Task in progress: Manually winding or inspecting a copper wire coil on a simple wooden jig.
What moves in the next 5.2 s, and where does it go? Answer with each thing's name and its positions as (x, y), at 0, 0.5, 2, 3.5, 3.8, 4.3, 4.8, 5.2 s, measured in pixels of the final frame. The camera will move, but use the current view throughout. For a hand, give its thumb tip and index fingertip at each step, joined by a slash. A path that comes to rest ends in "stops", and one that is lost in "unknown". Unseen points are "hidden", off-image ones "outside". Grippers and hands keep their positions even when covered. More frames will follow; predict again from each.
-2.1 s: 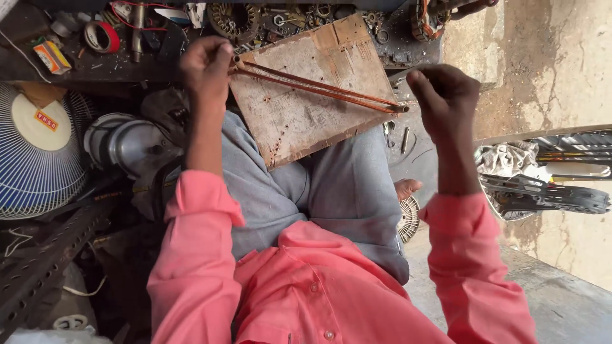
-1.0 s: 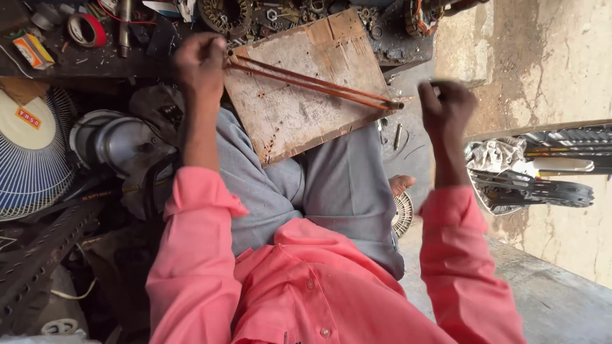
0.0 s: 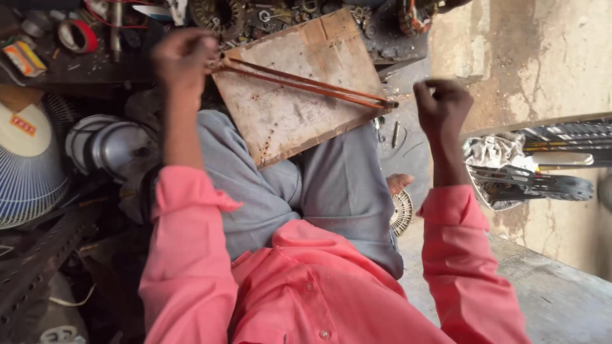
copper wire coil: (306, 82) (308, 79) (308, 86) (304, 94) (300, 91) (297, 93) (298, 87) (295, 86)
left hand: (207, 39)/(204, 35) (269, 141)/(277, 137) (228, 81)/(227, 60) (204, 65)/(199, 64) (198, 63)/(196, 59) (241, 119)/(239, 115) (208, 64)/(204, 59) (277, 164)/(281, 155)
right hand: (418, 86)/(420, 85) (398, 170)/(389, 172) (376, 157)/(374, 144) (400, 81)/(405, 77) (406, 123)/(407, 120) (383, 143)/(381, 140) (398, 131)/(400, 128) (364, 174)/(357, 171)

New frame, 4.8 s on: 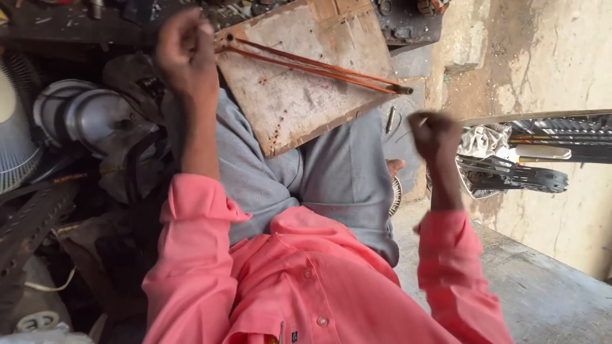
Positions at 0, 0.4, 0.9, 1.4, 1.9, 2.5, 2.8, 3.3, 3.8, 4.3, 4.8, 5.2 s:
left hand: (217, 31)/(212, 24) (292, 150)/(297, 140) (228, 17)/(227, 15) (221, 23)/(220, 13) (256, 114)/(257, 106) (305, 118)/(314, 108) (253, 92)/(251, 85) (265, 75)/(264, 67) (225, 39)/(222, 36) (323, 131)/(331, 123) (220, 15)/(216, 15) (313, 118)/(320, 110)
right hand: (411, 120)/(413, 117) (391, 168)/(383, 164) (417, 90)/(418, 91) (425, 105)/(426, 106) (412, 151)/(408, 149) (358, 169)/(354, 159) (412, 127)/(407, 127) (389, 132)/(388, 127) (410, 77)/(408, 78) (350, 177)/(346, 167) (421, 59)/(420, 62) (357, 176)/(353, 167)

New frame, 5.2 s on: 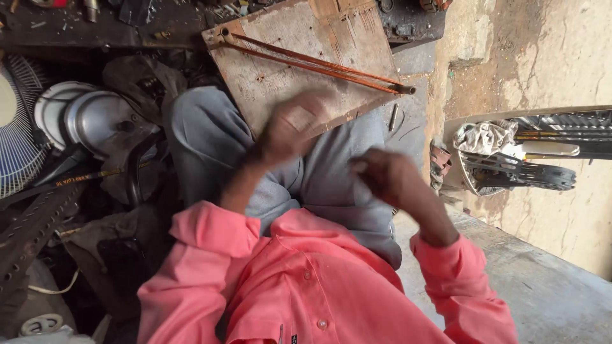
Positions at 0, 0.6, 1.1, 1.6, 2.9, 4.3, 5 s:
copper wire coil: (312, 64) (319, 63) (315, 63) (302, 78) (322, 70) (330, 74) (324, 72)
left hand: (315, 117)/(322, 109) (229, 44)/(222, 41) (212, 23)/(205, 26) (210, 27)/(201, 27) (223, 30)/(216, 23) (217, 28)/(216, 24) (215, 29)/(215, 23)
right hand: (362, 174)/(357, 165) (428, 70)/(430, 69) (419, 50)/(419, 52) (409, 107)/(426, 92) (249, 93)/(271, 59) (255, 30)/(245, 15) (404, 52)/(406, 48)

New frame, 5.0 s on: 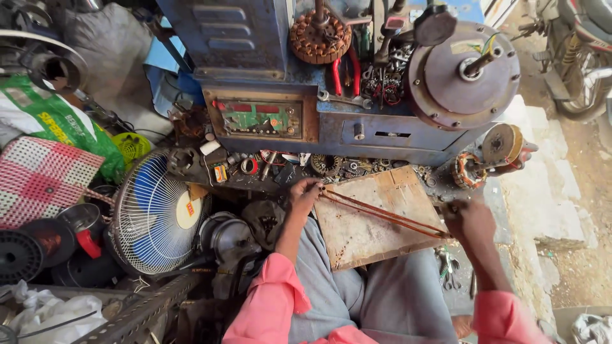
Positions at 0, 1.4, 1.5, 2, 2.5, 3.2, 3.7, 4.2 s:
left hand: (321, 185)/(321, 182) (321, 196)/(322, 188) stops
right hand: (442, 206)/(445, 205) (447, 233)/(440, 230) stops

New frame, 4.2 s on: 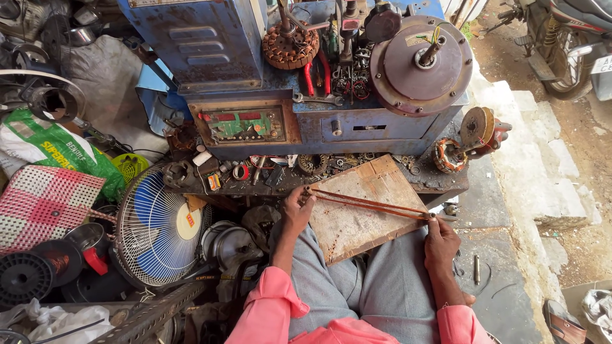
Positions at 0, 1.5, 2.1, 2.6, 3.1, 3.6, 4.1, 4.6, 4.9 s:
copper wire coil: (369, 204) (366, 204) (362, 205) (356, 202) (360, 203) (363, 204) (354, 200) (362, 206) (355, 199)
left hand: (313, 198)/(310, 188) (339, 245)/(341, 243) (304, 185)/(302, 184) (367, 256)/(375, 252) (305, 189)/(304, 188) (305, 184)/(302, 182) (339, 250)/(342, 245) (299, 187)/(297, 184) (370, 256)/(380, 251)
right hand: (433, 219)/(430, 215) (419, 269)/(415, 256) (433, 195)/(436, 194) (391, 278)/(388, 268) (428, 204)/(429, 201) (445, 216)/(448, 215) (404, 269)/(401, 265) (456, 222)/(459, 222) (379, 281)/(376, 272)

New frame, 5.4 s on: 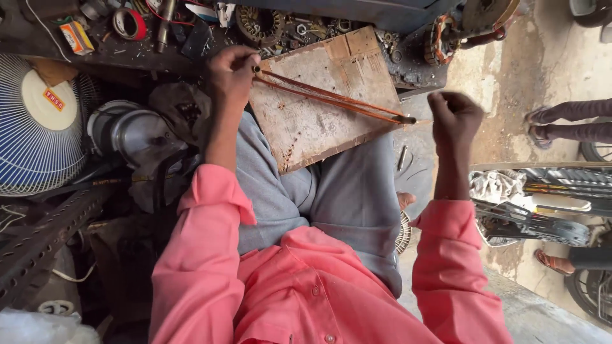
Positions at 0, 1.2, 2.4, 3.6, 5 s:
left hand: (254, 58)/(252, 55) (289, 108)/(286, 107) (249, 60)/(245, 57) (335, 157)/(339, 151) (252, 66)/(249, 64)
right hand: (433, 99)/(433, 99) (383, 168)/(380, 161) (425, 135)/(427, 133) (356, 199)/(351, 189) (424, 105)/(425, 104)

